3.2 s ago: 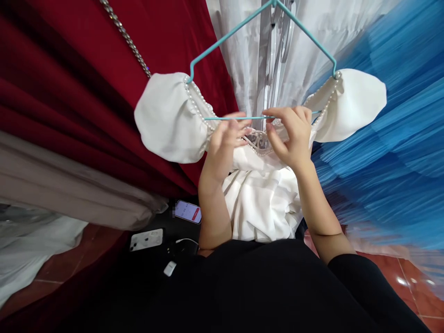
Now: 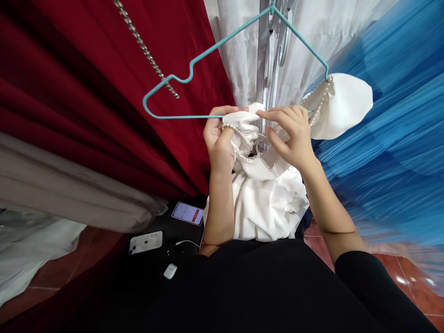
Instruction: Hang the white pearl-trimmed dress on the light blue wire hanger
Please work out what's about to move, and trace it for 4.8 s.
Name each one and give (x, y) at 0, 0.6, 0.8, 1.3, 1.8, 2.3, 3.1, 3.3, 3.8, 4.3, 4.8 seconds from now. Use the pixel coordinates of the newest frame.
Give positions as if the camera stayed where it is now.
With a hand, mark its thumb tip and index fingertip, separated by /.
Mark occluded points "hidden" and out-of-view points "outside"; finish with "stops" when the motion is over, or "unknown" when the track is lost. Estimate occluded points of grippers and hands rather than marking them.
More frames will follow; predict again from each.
white pearl-trimmed dress: (264, 185) (266, 183) (265, 181) (266, 185) (258, 185) (260, 185) (264, 183) (263, 177) (263, 179) (261, 180) (256, 179)
light blue wire hanger: (253, 115) (252, 120) (251, 121) (265, 117) (284, 116) (286, 116) (269, 118) (261, 121) (259, 121) (262, 119) (268, 120)
left hand: (237, 119)/(235, 111) (233, 121)/(227, 117) (232, 119)/(225, 115) (247, 124)/(242, 121) (191, 127)/(182, 125) (212, 82)/(199, 70) (221, 110)/(228, 123) (218, 109)/(222, 122) (219, 111)/(225, 124) (222, 113)/(232, 119) (221, 109)/(202, 82)
right hand: (268, 128)/(257, 118) (354, 84)/(339, 73) (371, 98)/(355, 92) (278, 128)/(265, 119) (283, 121)/(276, 118) (281, 121)/(273, 120) (343, 122)/(355, 106) (374, 103)/(399, 91) (343, 64)/(357, 57) (259, 129)/(254, 116) (270, 129)/(261, 124)

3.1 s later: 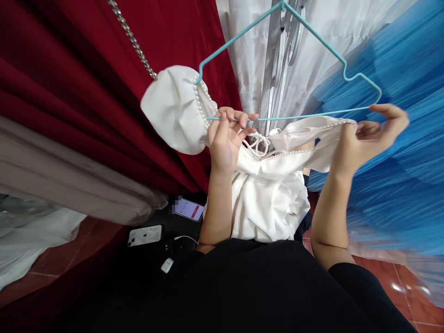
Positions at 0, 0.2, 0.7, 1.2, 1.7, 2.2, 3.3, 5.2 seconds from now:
white pearl-trimmed dress: (266, 183) (266, 177) (266, 180) (264, 180) (259, 179) (261, 174) (266, 181) (262, 184)
light blue wire hanger: (276, 118) (268, 121) (265, 120) (268, 119) (275, 120) (267, 120) (266, 118) (291, 119)
left hand: (228, 107)/(234, 122) (225, 107)/(228, 120) (226, 109)/(231, 122) (229, 111)/(238, 117) (228, 106)/(211, 79) (165, 107)/(170, 106) (224, 118)/(227, 113) (206, 85)/(205, 84)
right hand: (351, 126)/(364, 110) (384, 108)/(411, 97) (356, 66)/(371, 59) (264, 129)/(261, 115) (275, 129)/(267, 124) (274, 128)/(265, 124) (370, 74)/(359, 70) (287, 123)/(286, 122)

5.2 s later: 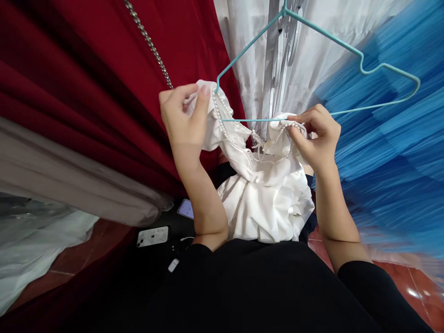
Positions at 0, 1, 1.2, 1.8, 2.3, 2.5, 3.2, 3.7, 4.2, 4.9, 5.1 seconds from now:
white pearl-trimmed dress: (264, 185) (272, 178) (270, 177) (269, 181) (262, 180) (262, 179) (265, 175) (263, 180) (268, 184) stops
light blue wire hanger: (291, 118) (271, 124) (266, 123) (267, 121) (266, 120) (268, 119) (273, 121) (268, 120) (263, 119) (256, 123) (258, 124)
left hand: (206, 89)/(205, 88) (227, 114)/(233, 132) (224, 114)/(230, 132) (224, 113)/(231, 130) (231, 123)/(240, 129) (202, 112)/(198, 110) (165, 92)/(172, 87) (212, 124)/(212, 120) (230, 122)/(233, 120) (216, 118)/(220, 118) (216, 118)/(219, 118)

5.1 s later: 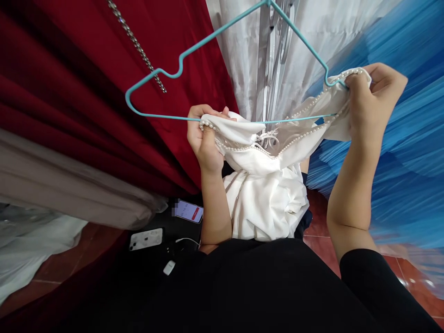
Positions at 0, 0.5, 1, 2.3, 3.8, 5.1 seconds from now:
light blue wire hanger: (253, 122) (258, 118) (273, 117) (279, 115) (264, 117) (262, 117)
left hand: (210, 115)/(213, 115) (218, 117)/(220, 116) (224, 125)/(221, 123) (256, 119)/(258, 119) (242, 118)/(243, 119) (184, 116)/(184, 115)
right hand: (352, 81)/(347, 83) (322, 134)/(314, 134) (292, 118)/(283, 115) (293, 119)/(282, 113) (263, 131)/(255, 117) (272, 125)/(259, 119)

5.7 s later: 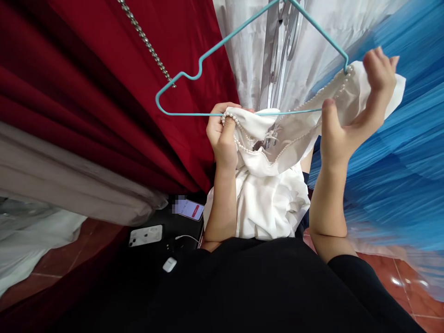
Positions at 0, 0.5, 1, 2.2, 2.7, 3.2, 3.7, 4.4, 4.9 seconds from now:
light blue wire hanger: (269, 114) (262, 116) (273, 114) (281, 117) (282, 115) (268, 118) (265, 117) stops
left hand: (233, 108)/(236, 111) (228, 108)/(231, 110) (234, 109)/(237, 113) (221, 68)/(203, 66) (243, 113)/(251, 112) (232, 111)/(232, 119) (232, 111)/(232, 120) (231, 110)/(231, 119) (234, 114)/(238, 118)
right hand: (324, 101)/(347, 66) (371, 85)/(368, 82) (287, 126)/(284, 110) (285, 122)/(279, 116) (285, 122)/(279, 114) (366, 116)/(387, 102) (349, 68)/(354, 48) (361, 86)/(350, 89) (268, 122)/(258, 115)

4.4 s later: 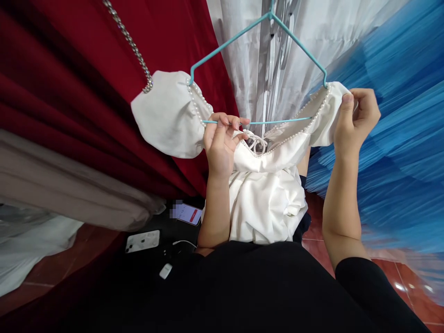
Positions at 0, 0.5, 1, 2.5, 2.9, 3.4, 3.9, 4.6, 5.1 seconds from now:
white pearl-trimmed dress: (264, 179) (259, 181) (253, 179) (264, 184) (263, 185) (263, 185) (263, 186) (255, 185) (257, 187)
light blue wire hanger: (258, 123) (259, 121) (270, 121) (259, 122) (248, 123) (259, 121) (279, 120) stops
left hand: (227, 116)/(227, 124) (230, 120)/(234, 124) (219, 118)/(205, 78) (236, 126)/(238, 124) (225, 123)/(228, 119) (228, 120)/(230, 117) (240, 133)/(231, 122) (151, 104)/(147, 93) (197, 93)/(207, 72)
right hand: (352, 93)/(341, 95) (263, 127)/(254, 121) (269, 127)/(257, 119) (305, 108)/(313, 80) (341, 80)/(332, 78) (306, 143)/(300, 141) (286, 126)/(278, 121) stops

